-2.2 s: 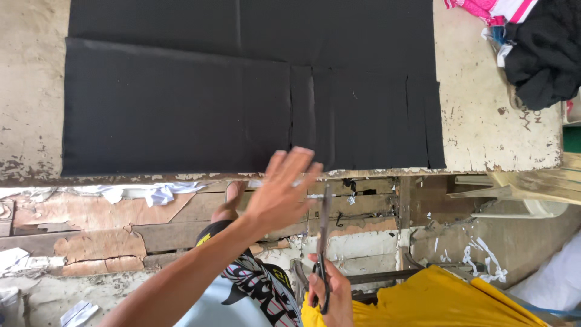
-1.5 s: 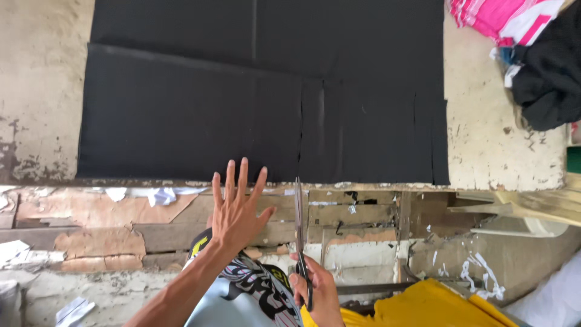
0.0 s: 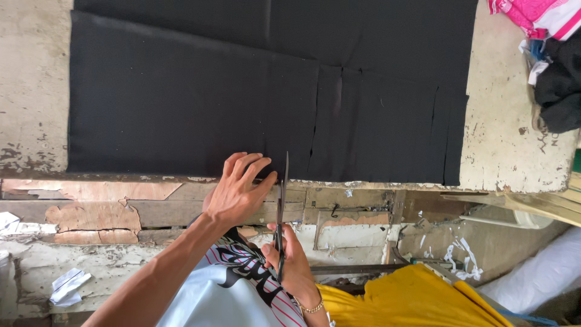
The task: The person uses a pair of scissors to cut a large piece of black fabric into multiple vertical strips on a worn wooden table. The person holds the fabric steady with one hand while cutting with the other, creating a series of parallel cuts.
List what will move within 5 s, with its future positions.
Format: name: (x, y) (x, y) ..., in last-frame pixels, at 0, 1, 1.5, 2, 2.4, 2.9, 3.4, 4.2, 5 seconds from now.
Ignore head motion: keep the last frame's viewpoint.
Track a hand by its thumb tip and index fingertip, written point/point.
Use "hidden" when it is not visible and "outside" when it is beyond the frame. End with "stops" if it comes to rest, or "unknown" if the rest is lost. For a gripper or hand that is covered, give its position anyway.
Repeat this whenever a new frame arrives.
black-handled scissors: (281, 216) (279, 208) (281, 207) (280, 210) (280, 211) (281, 213) (282, 214) (285, 196) (287, 171)
right hand: (263, 244)/(266, 227) (261, 233)/(266, 227) (262, 231)/(266, 223) (260, 235)/(266, 228) (259, 238)/(266, 230) (261, 235)/(268, 238) (264, 239)/(269, 238) (264, 220)/(271, 221) (266, 193)/(271, 195)

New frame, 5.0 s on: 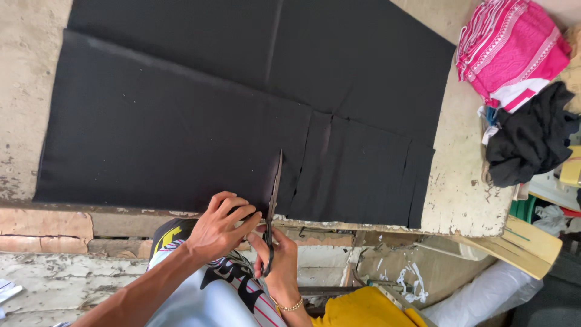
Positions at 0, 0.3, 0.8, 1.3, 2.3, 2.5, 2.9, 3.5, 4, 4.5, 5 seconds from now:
black-handled scissors: (271, 211) (277, 196) (275, 192) (283, 167) (283, 152) (283, 152) (293, 179) (323, 268) (299, 287) (278, 286) (254, 280)
left hand: (251, 217)/(260, 215) (254, 218)/(258, 216) (252, 217)/(252, 220) (253, 216)/(257, 212) (263, 217)/(262, 215) (263, 218)/(263, 215) (263, 225)/(272, 203) (296, 246)/(306, 206) (296, 247)/(307, 216) (257, 251)/(279, 227) (224, 234)/(229, 208)
right hand: (249, 233)/(253, 233) (259, 215)/(263, 226) (254, 210)/(256, 215) (263, 186)/(266, 196) (260, 172)/(276, 188) (259, 173)/(273, 187) (284, 203)/(277, 198) (315, 291)/(305, 274) (289, 312)/(283, 291) (267, 318)/(263, 292) (243, 313)/(244, 290)

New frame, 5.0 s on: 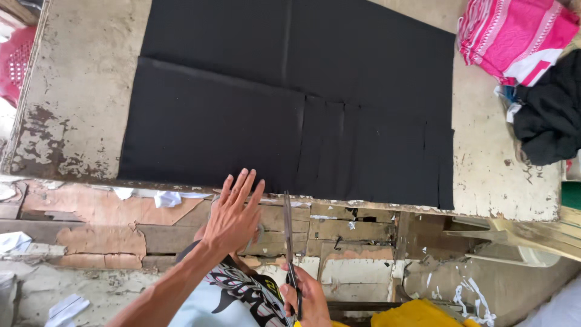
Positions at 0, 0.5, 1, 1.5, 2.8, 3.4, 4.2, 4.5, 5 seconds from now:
black-handled scissors: (290, 256) (276, 253) (266, 228) (266, 219) (268, 226) (271, 201) (273, 179) (274, 180) (276, 155)
left hand: (260, 207)/(263, 182) (252, 195)/(259, 179) (251, 185)/(260, 181) (251, 185)/(261, 182) (255, 184)/(261, 182) stops
right hand: (282, 283)/(282, 268) (263, 279)/(265, 262) (249, 253)/(254, 239) (248, 239)/(253, 229) (249, 247)/(253, 246) (250, 221)/(255, 224) (255, 195)/(259, 201) (254, 197)/(259, 201) (258, 171)/(262, 182)

